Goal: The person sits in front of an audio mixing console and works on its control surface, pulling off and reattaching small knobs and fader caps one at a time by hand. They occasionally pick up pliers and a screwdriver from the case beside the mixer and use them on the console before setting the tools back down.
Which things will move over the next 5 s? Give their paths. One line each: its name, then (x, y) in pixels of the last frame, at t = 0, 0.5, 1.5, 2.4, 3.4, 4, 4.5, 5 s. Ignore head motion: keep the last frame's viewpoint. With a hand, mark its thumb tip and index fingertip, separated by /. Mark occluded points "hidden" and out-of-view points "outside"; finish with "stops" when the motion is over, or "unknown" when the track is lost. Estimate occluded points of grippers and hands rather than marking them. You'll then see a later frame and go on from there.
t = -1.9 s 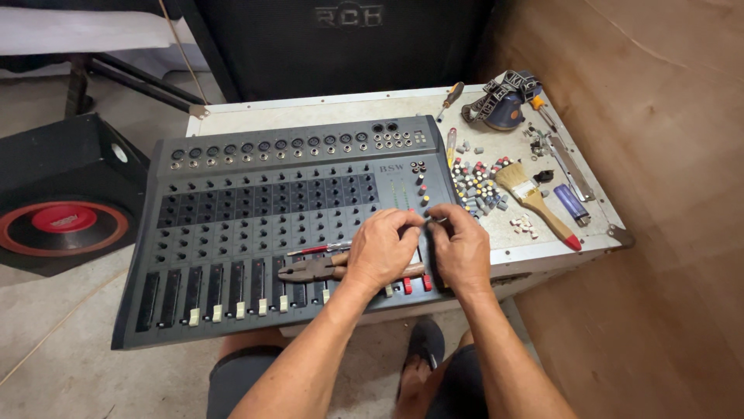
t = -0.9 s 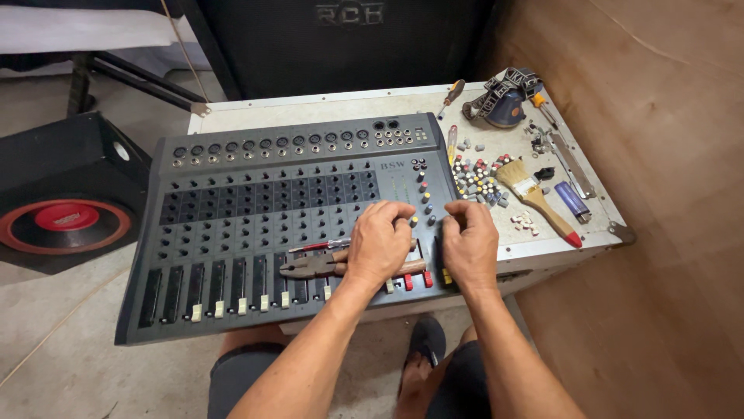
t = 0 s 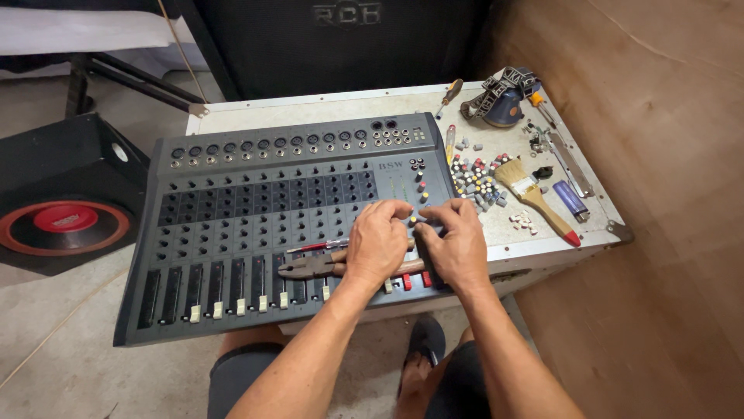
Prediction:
left hand: (394, 220)/(406, 211) (399, 223)/(407, 210) (396, 222)/(404, 209) (396, 223)/(404, 208) (399, 223)/(405, 210) (413, 214)/(408, 210) stops

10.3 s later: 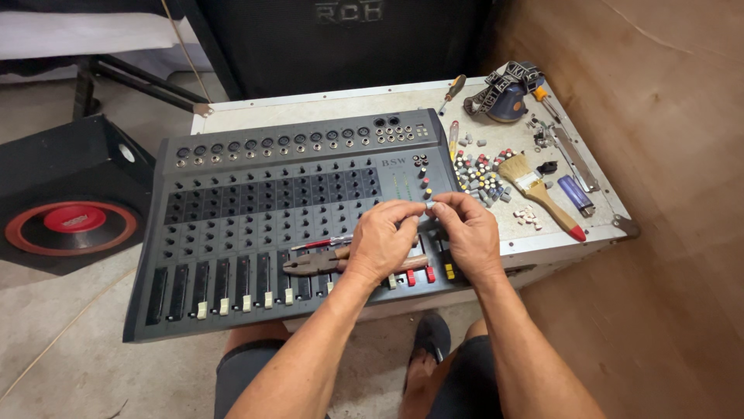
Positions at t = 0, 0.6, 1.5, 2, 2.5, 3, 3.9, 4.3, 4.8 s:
small grey knob with yellow cap: (429, 206) (431, 207) hidden hidden hidden (416, 212) stops
left hand: (415, 217)/(420, 208) (418, 223)/(426, 211) (397, 213)/(409, 202) (395, 215)/(409, 203) (396, 215)/(409, 202) (400, 219)/(410, 204) (407, 220)/(412, 206) (404, 222)/(411, 206) (401, 221)/(407, 202)
right hand: (438, 208)/(435, 202) (439, 206)/(433, 199) (425, 212)/(426, 205) (424, 214)/(424, 207) (421, 214)/(419, 207) (423, 215)/(424, 205) (433, 213)/(436, 206) (424, 218)/(429, 209) (457, 197)/(458, 199)

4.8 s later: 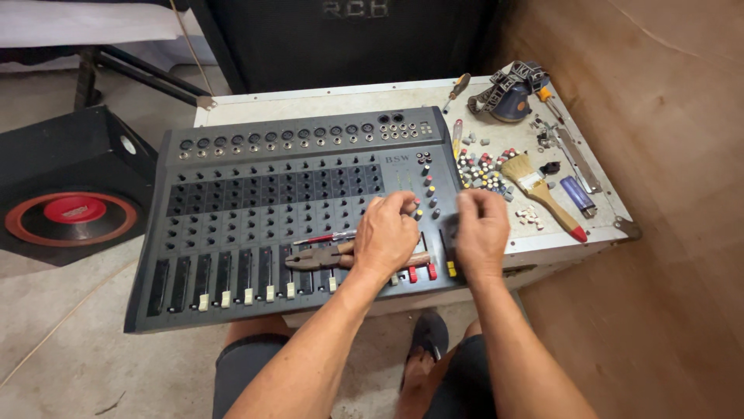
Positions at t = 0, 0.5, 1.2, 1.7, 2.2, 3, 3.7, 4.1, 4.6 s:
small grey knob with red cap: (416, 203) (416, 203) (416, 202) hidden hidden hidden (441, 196) stops
left hand: (404, 217)/(410, 199) (403, 217)/(409, 197) (403, 219)/(407, 191) (403, 220)/(407, 192) (404, 220)/(410, 193) (410, 220)/(425, 196) (415, 226)/(437, 194) (417, 230)/(439, 193) (415, 223)/(433, 190)
right hand: (460, 195)/(462, 197) (456, 199)/(457, 200) (424, 207)/(424, 196) (418, 205)/(416, 196) (419, 204)/(417, 197) (450, 196)/(445, 194) (447, 199)/(447, 190) (437, 203)/(436, 193) (438, 200)/(436, 189)

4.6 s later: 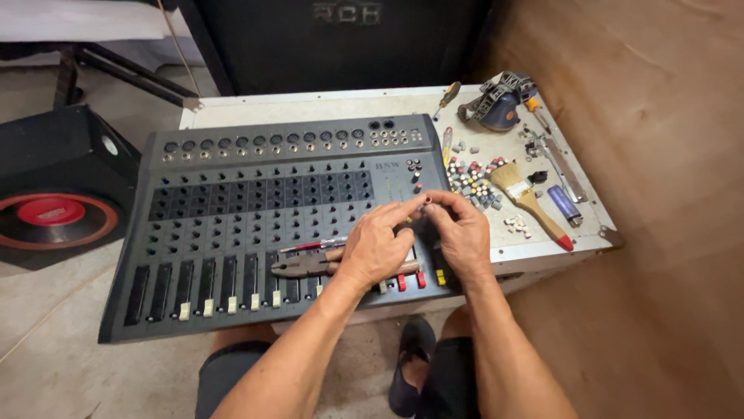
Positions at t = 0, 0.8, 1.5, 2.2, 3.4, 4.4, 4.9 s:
small grey knob with red cap: (428, 201) (429, 201) (431, 200) (422, 205) (414, 212) (413, 211) (432, 205)
left hand: (405, 231)/(423, 198) (402, 233)/(418, 196) (410, 233)/(426, 199) (411, 230)/(414, 194) (409, 213)/(407, 206) (407, 212)/(408, 206) (410, 218)/(411, 208)

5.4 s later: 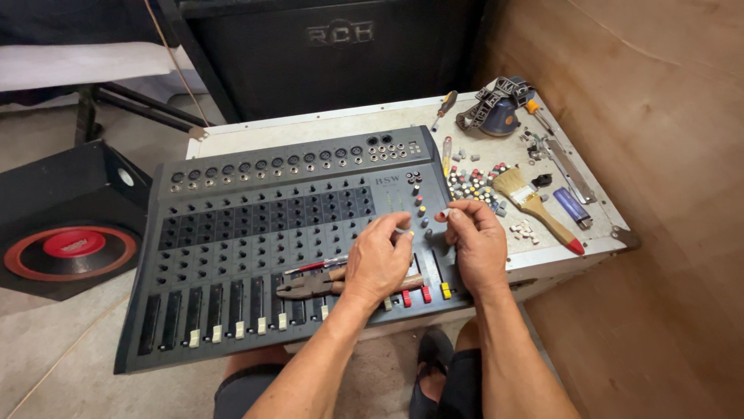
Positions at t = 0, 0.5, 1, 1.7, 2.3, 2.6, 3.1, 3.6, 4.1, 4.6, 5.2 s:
small grey knob with red cap: (442, 216) (416, 223) hidden hidden (405, 225) (405, 225) hidden hidden hidden hidden hidden
left hand: (408, 235)/(407, 218) (395, 232)/(396, 208) (394, 237)/(397, 210) (394, 238)/(397, 212) (392, 239)/(396, 214) (393, 238)/(396, 213) (393, 238)/(394, 212) (411, 254)/(396, 194) (409, 254)/(389, 199) (410, 255)/(402, 202) (407, 252)/(419, 216)
right hand: (454, 213)/(452, 206) (422, 224)/(424, 216) (414, 224)/(416, 219) (425, 223)/(418, 212) (449, 214)/(444, 204) (427, 219)/(429, 215) (412, 217)/(418, 216) (424, 214)/(434, 207) (419, 209)/(424, 206) (429, 199)/(433, 198) (435, 211)/(431, 202)

